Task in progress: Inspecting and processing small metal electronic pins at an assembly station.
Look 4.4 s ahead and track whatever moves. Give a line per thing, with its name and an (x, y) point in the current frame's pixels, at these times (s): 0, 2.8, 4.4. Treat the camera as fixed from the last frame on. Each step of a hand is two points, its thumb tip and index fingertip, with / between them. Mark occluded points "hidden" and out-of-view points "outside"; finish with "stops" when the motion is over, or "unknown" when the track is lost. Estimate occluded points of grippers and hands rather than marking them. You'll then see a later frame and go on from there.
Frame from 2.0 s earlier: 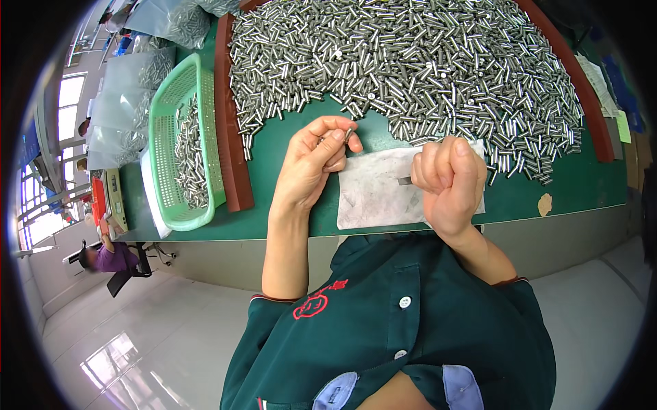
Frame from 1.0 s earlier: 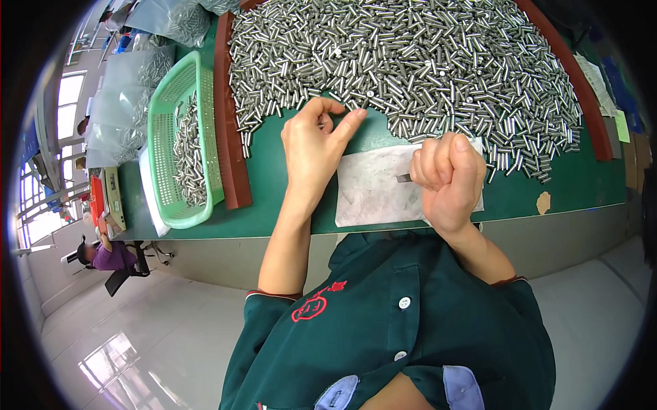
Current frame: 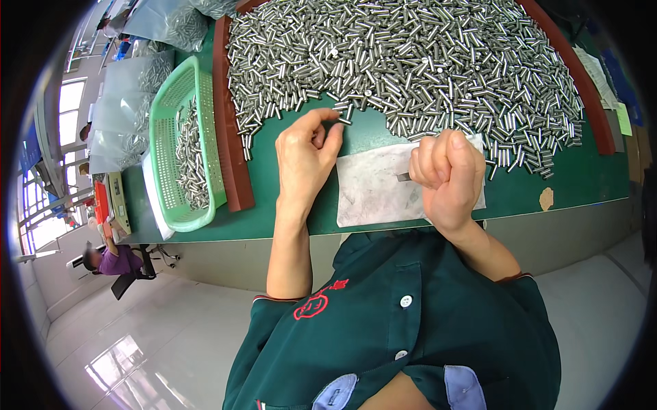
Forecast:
flat metal scraping blade: (404, 177) (404, 178) (393, 185)
small metal pin: (344, 121) (333, 132) (380, 183)
left hand: (333, 129)/(328, 122) (325, 129)/(338, 126) (375, 187)/(366, 190)

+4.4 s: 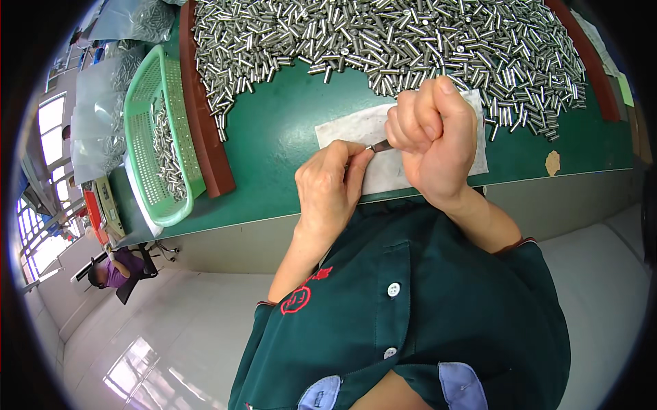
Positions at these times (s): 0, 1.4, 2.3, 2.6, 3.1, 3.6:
flat metal scraping blade: (382, 147) (403, 133) hidden hidden (399, 132) (399, 132)
small metal pin: (369, 149) (357, 142) hidden hidden hidden hidden
small metal pin: (327, 75) (327, 75) (327, 75) (332, 72) (312, 83) (319, 88)
left hand: (363, 153)/(353, 157) (348, 147)/(345, 148) (318, 82)/(316, 91) (333, 80)/(319, 83) (292, 86)/(303, 79) (311, 86)/(326, 79)
right hand: (439, 80)/(435, 132) (478, 71)/(467, 125) unknown

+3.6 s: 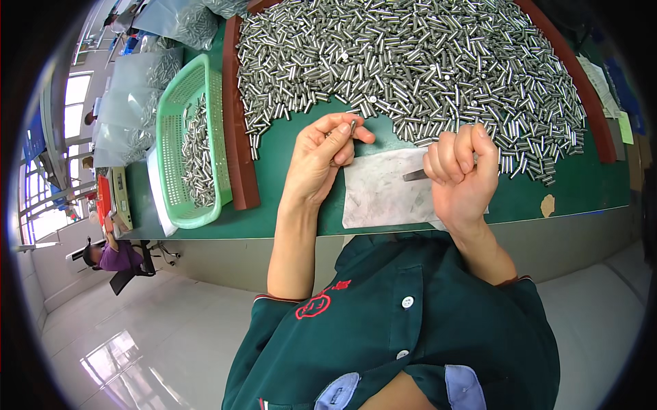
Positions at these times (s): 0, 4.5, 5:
left hand: (345, 125)/(358, 121) (327, 118)/(333, 111) (326, 115)/(336, 114)

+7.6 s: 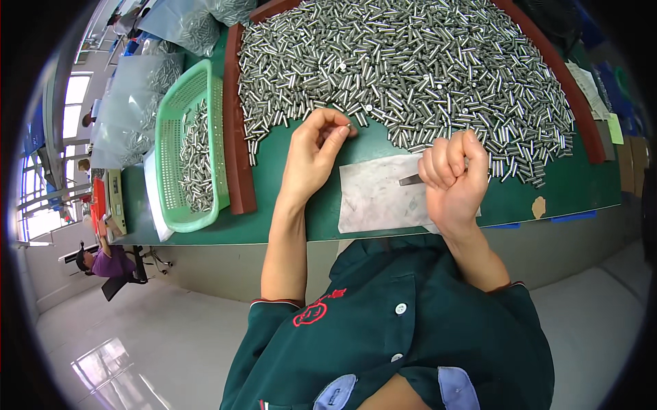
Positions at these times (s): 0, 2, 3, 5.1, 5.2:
left hand: (343, 130)/(344, 128) (355, 152)/(358, 145) unknown

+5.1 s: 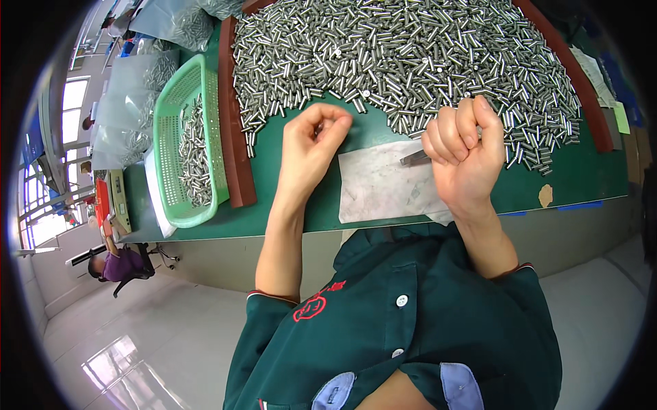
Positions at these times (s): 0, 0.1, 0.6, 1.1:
left hand: (341, 122)/(344, 119) (347, 116)/(349, 109) (345, 111)/(346, 111) (346, 112)/(352, 108)

